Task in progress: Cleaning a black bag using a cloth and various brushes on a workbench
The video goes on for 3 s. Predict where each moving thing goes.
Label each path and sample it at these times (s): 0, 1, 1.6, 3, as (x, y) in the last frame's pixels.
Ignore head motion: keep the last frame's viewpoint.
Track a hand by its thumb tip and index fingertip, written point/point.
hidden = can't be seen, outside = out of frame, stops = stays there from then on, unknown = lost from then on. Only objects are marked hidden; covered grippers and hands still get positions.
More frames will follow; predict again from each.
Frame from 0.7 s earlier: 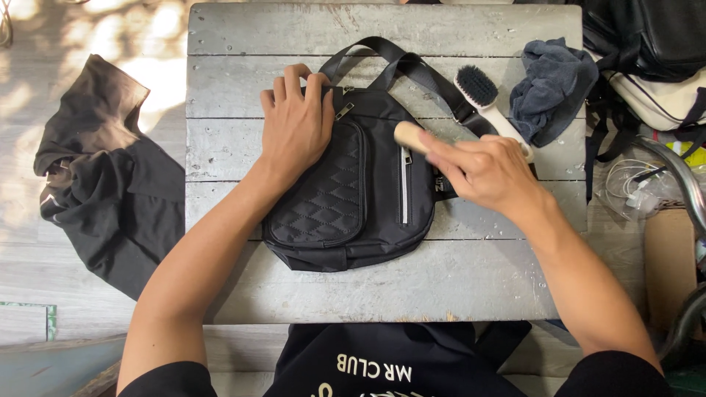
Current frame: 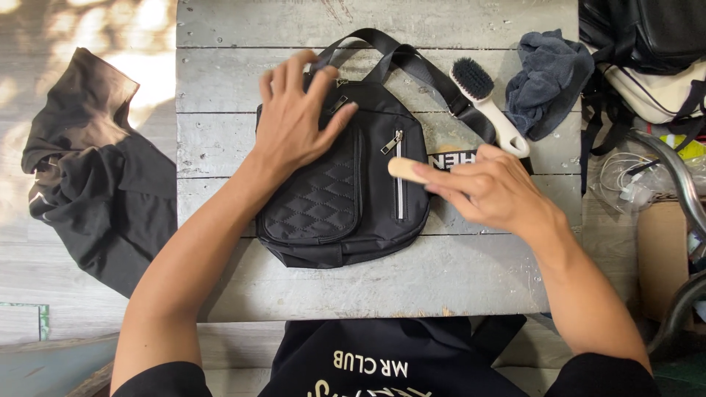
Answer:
black quilted sling bag: (344, 176) (282, 182) (276, 181) (317, 165)
small wooden brush: (419, 173) (503, 85) (492, 92) (448, 128)
left hand: (356, 105)/(332, 77) (297, 198)/(299, 150) (300, 167)/(271, 129) (327, 155)/(326, 135)
right hand: (433, 186)/(413, 168) (502, 101)/(520, 116) (478, 128)/(509, 124) (438, 154)/(443, 123)

